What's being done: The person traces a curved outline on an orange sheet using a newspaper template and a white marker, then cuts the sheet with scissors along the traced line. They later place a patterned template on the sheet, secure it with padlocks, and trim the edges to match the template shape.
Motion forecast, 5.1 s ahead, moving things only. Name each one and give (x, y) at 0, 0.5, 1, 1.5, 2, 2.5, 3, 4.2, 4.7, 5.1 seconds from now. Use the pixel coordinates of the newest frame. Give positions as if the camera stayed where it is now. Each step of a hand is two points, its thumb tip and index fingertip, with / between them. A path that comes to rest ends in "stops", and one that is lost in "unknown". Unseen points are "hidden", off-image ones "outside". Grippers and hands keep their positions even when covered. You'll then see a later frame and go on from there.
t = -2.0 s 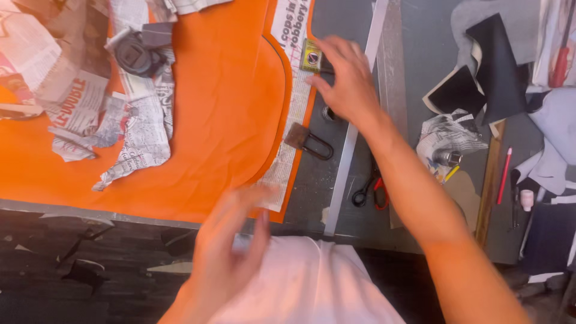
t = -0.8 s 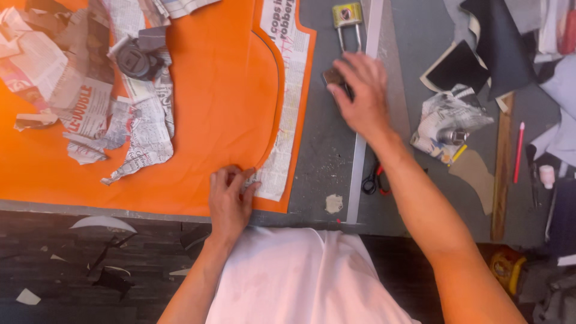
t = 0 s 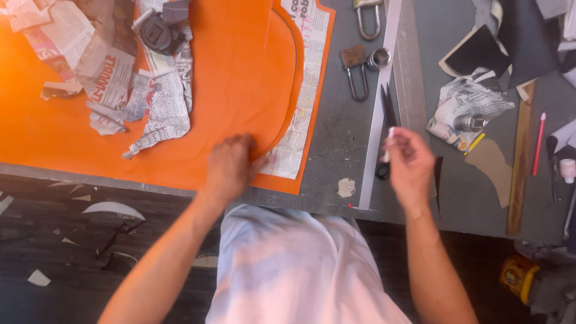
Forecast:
white marker: (390, 140) (328, 168) (319, 181) (289, 180) (263, 172) (272, 178) (279, 174) (298, 161) (295, 152) (312, 154)
long curved newspaper template: (312, 59) (307, 59) (302, 57) (229, 57) (229, 57) (229, 57) (229, 57) (229, 57) (229, 57) (303, 29)
left hand: (268, 157)/(250, 146) (259, 155)/(253, 150) (240, 128)/(241, 127) (253, 179)/(260, 155) (253, 177)/(270, 147) (252, 178)/(271, 146) (250, 177)/(269, 145) (253, 178)/(276, 140) (258, 147)/(265, 122) (249, 71)/(256, 38)
right hand: (391, 140)/(392, 129) (328, 172)/(322, 162) (319, 183)/(316, 171) (287, 186)/(287, 173) (267, 180)/(263, 167) (271, 184)/(269, 174) (279, 175)/(281, 166) (296, 170)/(296, 156) (293, 156)/(291, 142) (310, 158)/(307, 144)

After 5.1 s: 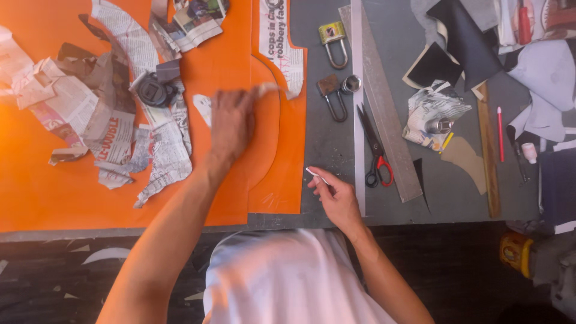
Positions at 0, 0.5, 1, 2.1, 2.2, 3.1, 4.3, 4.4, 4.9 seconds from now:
white marker: (317, 176) (307, 178) (302, 187) (297, 185) (299, 183) (290, 181) (288, 183) (289, 179) (308, 168)
long curved newspaper template: (291, 72) (299, 84) (303, 83) (295, 80) (294, 76) (292, 87) (294, 93) (293, 94) (291, 89)
left hand: (252, 113)/(257, 86) (277, 173)/(285, 149) (274, 194)/(277, 172) (272, 201)/(273, 180) (271, 201)/(272, 180) (273, 198)/(276, 172) stops
right hand: (315, 179)/(310, 168) (306, 184)/(300, 172) (300, 191)/(296, 180) (295, 190)/(290, 179) (296, 190)/(291, 178) (294, 185)/(289, 175) (291, 187)/(285, 181) (293, 184)/(288, 177) (310, 172)/(306, 166)

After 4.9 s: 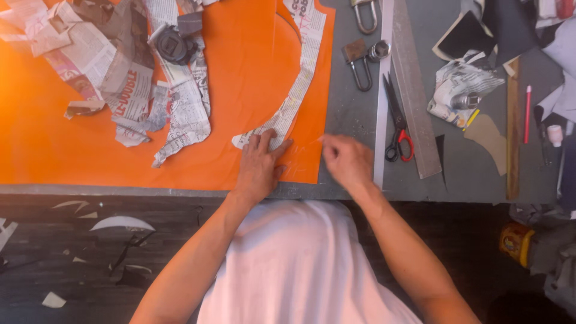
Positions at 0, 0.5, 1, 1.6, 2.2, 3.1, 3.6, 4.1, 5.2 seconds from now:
white marker: (323, 140) (390, 132) (383, 90) (379, 149) stops
long curved newspaper template: (309, 54) (329, 45) (350, 28) outside outside outside (498, 2) (504, 88) outside
left hand: (282, 170)/(290, 140) (287, 124)/(291, 108) (309, 42)/(302, 14) (308, 14)/outside (306, 10)/(296, 9) (306, 11)/(300, 15) (368, 57)/(365, 50) (373, 116)/(371, 108) (480, 180)/(483, 152)
right hand: (325, 142)/(321, 137) (391, 148)/(388, 131) (394, 95)/(395, 82) outside outside outside (376, 72)/(380, 38) (395, 113)/(424, 66) (513, 171)/(525, 156)

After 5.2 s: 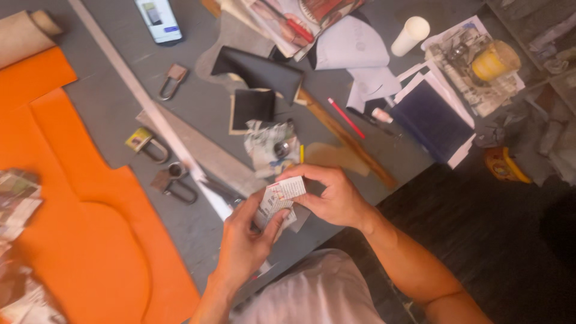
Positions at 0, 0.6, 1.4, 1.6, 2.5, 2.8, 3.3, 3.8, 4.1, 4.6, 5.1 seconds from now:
long curved newspaper template: (281, 200) (402, 4) (401, 6) (398, 14) (345, 10) (345, 10) (345, 10) (345, 10) (345, 10) (345, 10) hidden
left hand: (286, 214)/(272, 190) (322, 158)/(313, 147) (310, 171)/(299, 167) (305, 184)/(295, 179) (164, 287)/(138, 278) (174, 282)/(143, 275) (175, 281)/(145, 277) (174, 284)/(148, 280) (172, 283)/(148, 279) (172, 287)/(146, 282) (167, 288)/(140, 282)
right hand: (291, 194)/(285, 179) outside (380, 37)/(385, 36) (382, 51)/(379, 43) (230, 98)/(227, 81) (215, 98)/(213, 81) (212, 61)/(202, 41) (208, 58)/(195, 37) stops

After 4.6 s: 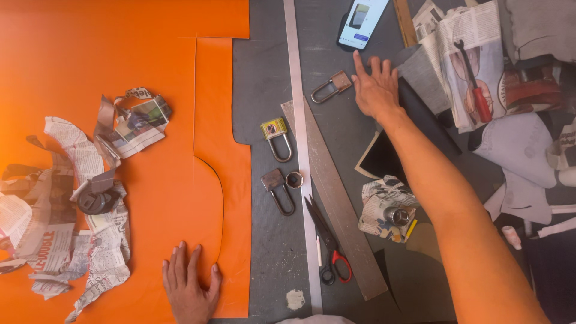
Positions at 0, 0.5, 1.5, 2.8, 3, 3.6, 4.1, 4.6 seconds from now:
cut orange strip with beige backing: (227, 157) (227, 157) (227, 157) (230, 135) (235, 139) (210, 216) (206, 169) (194, 174)
black tape measure: (97, 199) (97, 199) (69, 210) (289, 255) stops
pile of newspaper pattern pieces: (59, 216) (59, 216) (18, 229) outside outside outside stops
left hand: (212, 265)/(196, 248) (210, 265)/(193, 248) (116, 267)/(69, 241) (93, 122)/(84, 98) (93, 154)/(80, 122) (103, 243)/(74, 219) (147, 64)/(129, 59) (179, 166)/(174, 134)
right hand: (354, 79)/(357, 55) (351, 77)/(355, 51) (79, 226)/(60, 194) (237, 274)/(253, 254) (229, 273)/(254, 246) outside/(195, 231) (171, 271)/(173, 258) (191, 277)/(190, 271)

